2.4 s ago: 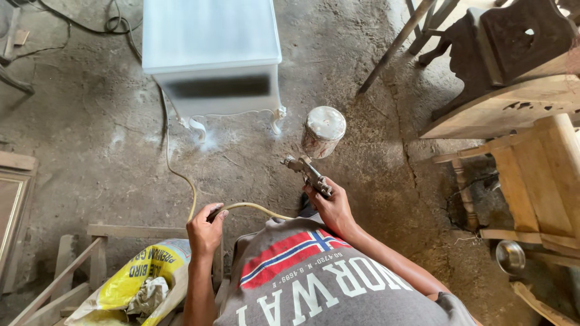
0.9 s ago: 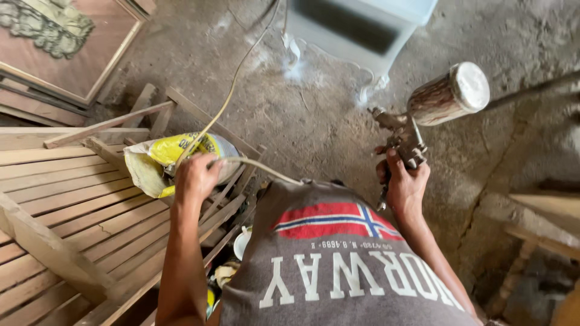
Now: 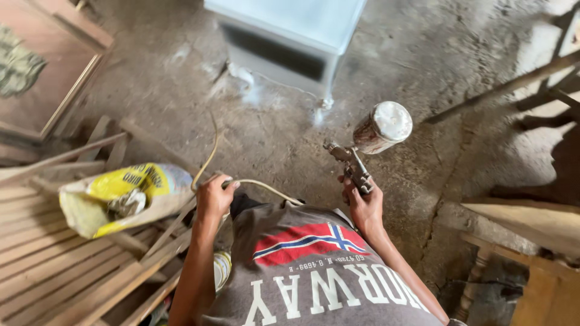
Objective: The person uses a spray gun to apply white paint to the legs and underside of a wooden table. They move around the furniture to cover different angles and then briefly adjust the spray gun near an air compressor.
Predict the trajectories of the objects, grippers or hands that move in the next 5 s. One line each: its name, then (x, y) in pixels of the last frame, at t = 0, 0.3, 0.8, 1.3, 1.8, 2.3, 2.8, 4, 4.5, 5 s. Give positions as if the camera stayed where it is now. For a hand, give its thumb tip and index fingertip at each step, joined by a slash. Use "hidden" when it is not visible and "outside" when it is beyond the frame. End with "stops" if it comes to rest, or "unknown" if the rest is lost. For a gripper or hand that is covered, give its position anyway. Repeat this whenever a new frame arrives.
metal spray gun with paint cup: (366, 145) (387, 147) (380, 144) (376, 149) (379, 149) (379, 149) (383, 151) outside outside outside
yellow and black air hose: (232, 182) (244, 174) (245, 182) (252, 186) (261, 182) (264, 182) (262, 183) (92, 67) outside outside
left hand: (238, 183)/(230, 178) (251, 174)/(246, 168) (254, 185)/(248, 175) (261, 188)/(255, 177) (270, 183)/(263, 174) (271, 183)/(265, 174) (269, 186)/(263, 177) (95, 65)/(81, 56) outside outside
right hand: (348, 180)/(346, 176) (360, 180)/(359, 176) (359, 177)/(357, 174) (357, 182)/(354, 179) (363, 183)/(360, 181) (364, 182)/(360, 180) (364, 182)/(360, 181) (197, 9)/(200, 17) outside outside

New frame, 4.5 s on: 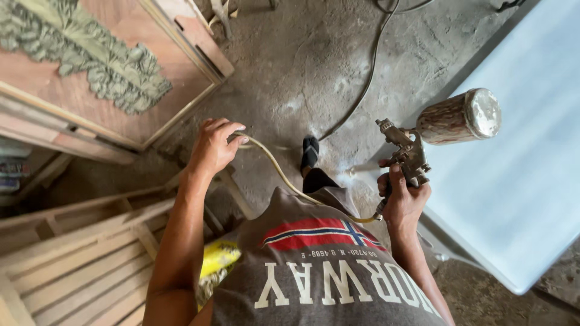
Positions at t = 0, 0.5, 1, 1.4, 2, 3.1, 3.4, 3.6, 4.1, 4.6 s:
metal spray gun with paint cup: (426, 132) outside outside outside outside outside outside outside outside outside
yellow and black air hose: (243, 137) (274, 3) outside outside outside outside outside outside outside outside
left hand: (246, 138)/(242, 126) (297, 2)/outside outside outside outside outside outside outside outside outside
right hand: (397, 164)/(392, 160) outside outside outside outside outside outside outside outside outside

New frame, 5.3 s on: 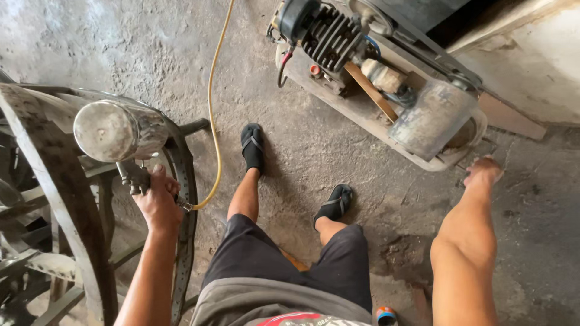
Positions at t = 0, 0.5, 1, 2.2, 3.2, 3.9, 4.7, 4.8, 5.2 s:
metal spray gun with paint cup: (125, 145) (116, 146) (132, 95) outside outside outside outside outside outside
yellow and black air hose: (210, 104) (198, 95) (144, 19) outside outside outside stops
left hand: (162, 169)/(159, 182) (154, 164)/(150, 176) (143, 121)/(141, 132) outside outside outside outside outside outside
right hand: (462, 185)/(467, 168) (466, 178)/(468, 181) (265, 183)/(272, 173) outside outside outside outside outside outside

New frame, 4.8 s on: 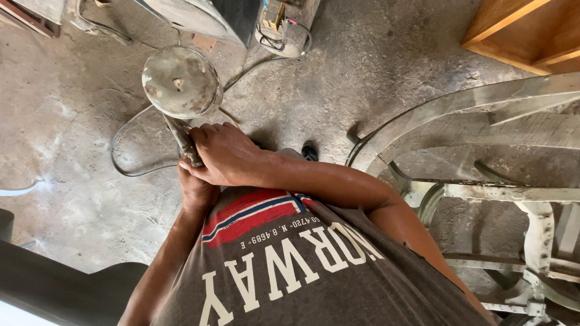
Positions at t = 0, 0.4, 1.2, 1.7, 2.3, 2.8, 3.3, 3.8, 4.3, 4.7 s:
metal spray gun with paint cup: (181, 100) (179, 98) (187, 102) (187, 104) (189, 97) (198, 94) stops
left hand: (208, 153)/(209, 144) (207, 152)/(208, 144) (214, 156)/(214, 147) (214, 156)/(215, 148) (216, 152)/(215, 144) (220, 149)/(219, 141) (221, 153)/(220, 147) stops
right hand: (187, 166)/(197, 140) (184, 165)/(196, 140) (188, 167)/(201, 142) (188, 168)/(200, 142) (189, 163)/(202, 139) stops

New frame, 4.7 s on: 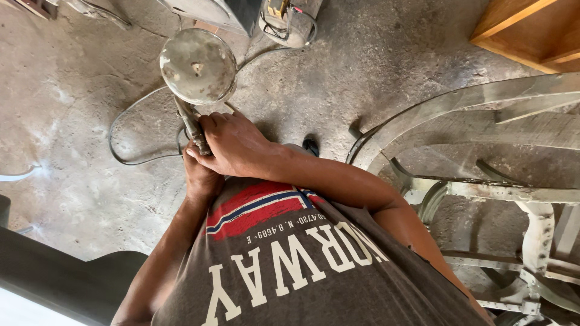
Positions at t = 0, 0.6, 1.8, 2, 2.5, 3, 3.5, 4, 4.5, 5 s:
metal spray gun with paint cup: (196, 85) (194, 89) (192, 89) (189, 93) (160, 104) (72, 128) (35, 169) outside outside outside
yellow and black air hose: (230, 106) (230, 106) (230, 106) (230, 106) (142, 136) (94, 158) (130, 125) (65, 135) (54, 192) (71, 216)
left hand: (221, 143)/(221, 136) (220, 145)/(219, 140) (215, 143)/(216, 139) (213, 144)/(215, 141) (183, 153)/(185, 148) (121, 179)/(119, 169) (128, 192)/(129, 189) (79, 193)/(80, 194) outside/(12, 218) outside
right hand: (193, 152)/(205, 130) (192, 155)/(203, 129) (188, 155)/(200, 132) (186, 157)/(197, 135) (152, 164)/(161, 144) (73, 176)/(69, 159) (39, 208)/(23, 200) (25, 236)/(7, 234) outside outside

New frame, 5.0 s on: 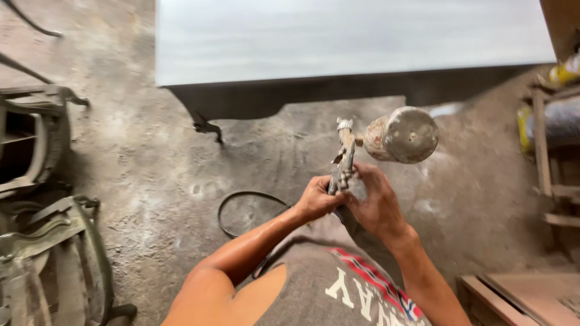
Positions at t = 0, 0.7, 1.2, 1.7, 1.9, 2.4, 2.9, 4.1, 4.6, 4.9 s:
metal spray gun with paint cup: (373, 143) outside outside outside outside outside outside outside outside outside
yellow and black air hose: (249, 194) (416, 134) (504, 158) (527, 122) (551, 101) (568, 90) (537, 120) outside outside outside
left hand: (347, 194)/(343, 194) (518, 148)/(516, 141) (498, 146)/(497, 145) (532, 118)/(518, 118) (557, 99)/(544, 101) (579, 88)/(571, 93) (554, 120)/(552, 126) outside outside outside
right hand: (341, 194)/(354, 166) (527, 112)/(540, 95) outside outside outside outside outside outside outside outside

